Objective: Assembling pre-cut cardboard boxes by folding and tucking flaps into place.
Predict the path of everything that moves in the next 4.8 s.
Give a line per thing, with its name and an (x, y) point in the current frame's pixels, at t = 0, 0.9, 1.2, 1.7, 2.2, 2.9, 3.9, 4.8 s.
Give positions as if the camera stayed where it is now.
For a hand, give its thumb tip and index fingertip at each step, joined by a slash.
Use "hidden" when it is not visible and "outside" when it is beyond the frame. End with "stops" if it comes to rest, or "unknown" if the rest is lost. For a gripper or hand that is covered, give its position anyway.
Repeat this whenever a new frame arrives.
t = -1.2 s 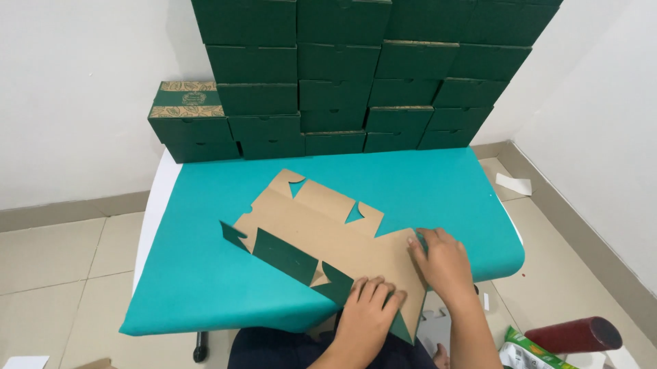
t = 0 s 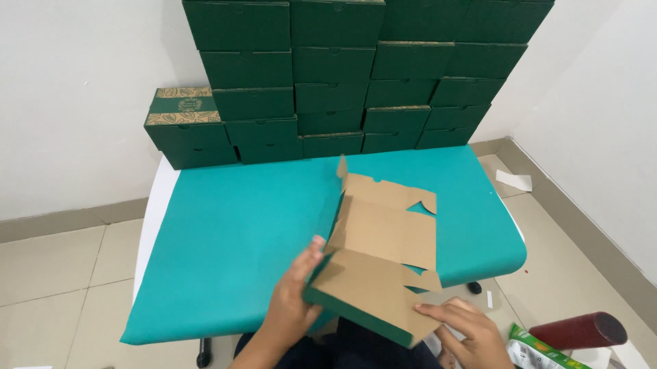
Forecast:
green and brown pre-cut cardboard box: (378, 254) (366, 235) (367, 235) (365, 234) (363, 233) (365, 233) (326, 236) (318, 227)
left hand: (328, 295)/(320, 254) (309, 304)/(293, 272) (324, 324)/(298, 272) (329, 321)/(319, 270) (345, 322)/(336, 266) (355, 310)/(344, 267) (346, 312)/(314, 266) (364, 290)/(348, 250)
right hand: (437, 330)/(417, 311) (304, 274)/(304, 261) (314, 306)/(315, 278) (320, 317)/(321, 274) (365, 289)/(368, 263) (348, 299)/(355, 266) (370, 258)/(376, 236) (363, 289)/(368, 261)

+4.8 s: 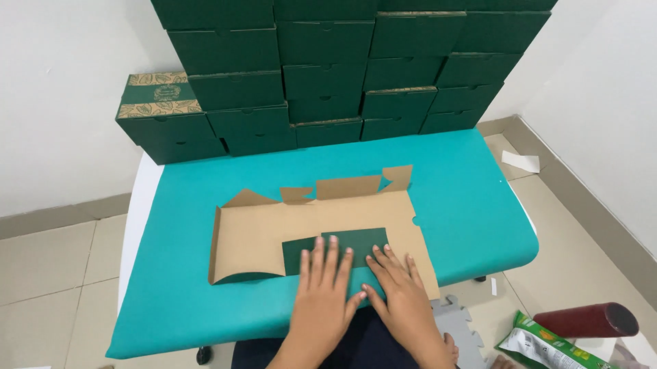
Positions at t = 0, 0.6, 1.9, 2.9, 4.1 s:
green and brown pre-cut cardboard box: (316, 225) (291, 234) (285, 240) (280, 241) (277, 239)
left hand: (366, 293)/(349, 250) (374, 297)/(359, 256) (337, 254)/(337, 234) (337, 266)/(338, 247) (290, 303)/(257, 273)
right hand: (366, 290)/(371, 260) (394, 269)/(409, 240) (377, 272)/(380, 246) (352, 264)/(353, 250) (342, 266)/(345, 256)

